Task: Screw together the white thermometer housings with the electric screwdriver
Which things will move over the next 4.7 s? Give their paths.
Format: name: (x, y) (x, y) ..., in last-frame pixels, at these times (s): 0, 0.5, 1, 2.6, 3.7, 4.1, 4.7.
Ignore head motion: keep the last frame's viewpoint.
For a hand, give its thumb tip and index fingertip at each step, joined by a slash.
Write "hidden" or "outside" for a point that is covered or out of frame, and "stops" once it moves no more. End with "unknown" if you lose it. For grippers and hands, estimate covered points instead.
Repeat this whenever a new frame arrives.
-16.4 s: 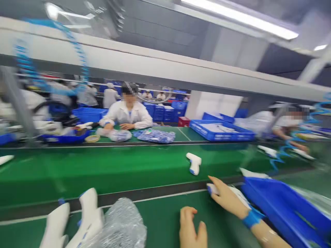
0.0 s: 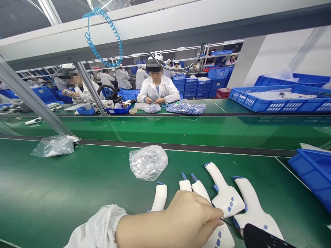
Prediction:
black electric screwdriver: hidden hidden (308, 172) (263, 146) hidden (282, 180) (225, 142)
white thermometer housing: (254, 210) (254, 210) (259, 211) hidden (250, 219) stops
left hand: (221, 221)/(222, 224) (219, 218)/(217, 218) outside/(261, 245) unknown

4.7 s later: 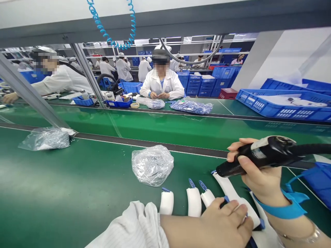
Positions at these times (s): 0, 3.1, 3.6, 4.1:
black electric screwdriver: (259, 156) hidden hidden (261, 215)
white thermometer housing: (235, 200) (231, 210) stops
white thermometer housing: (209, 200) (209, 200) (209, 200) (223, 238)
left hand: outside/(252, 218) (194, 196)/(192, 196) (195, 198)/(191, 200) (211, 245)/(209, 245)

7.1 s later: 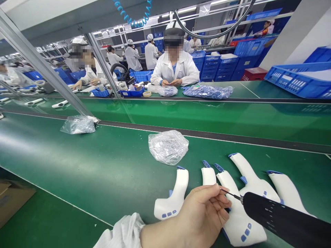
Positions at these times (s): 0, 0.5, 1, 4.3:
black electric screwdriver: hidden hidden (232, 161) (169, 159)
white thermometer housing: (209, 178) (209, 178) (206, 187) (196, 201)
white thermometer housing: (175, 198) (175, 198) (175, 198) (177, 187)
left hand: (218, 184)/(224, 188) (221, 182)/(223, 188) (233, 231)/(248, 244) (184, 222)/(186, 198)

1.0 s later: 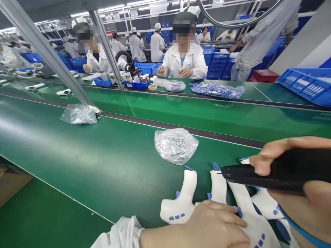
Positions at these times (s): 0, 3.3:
black electric screwdriver: (277, 174) (197, 165)
white thermometer housing: (219, 192) (209, 207)
white thermometer housing: (182, 200) (185, 189)
left hand: (254, 246)/outside (196, 228)/(196, 202)
right hand: (309, 177)/(291, 142) (206, 167)/(204, 140)

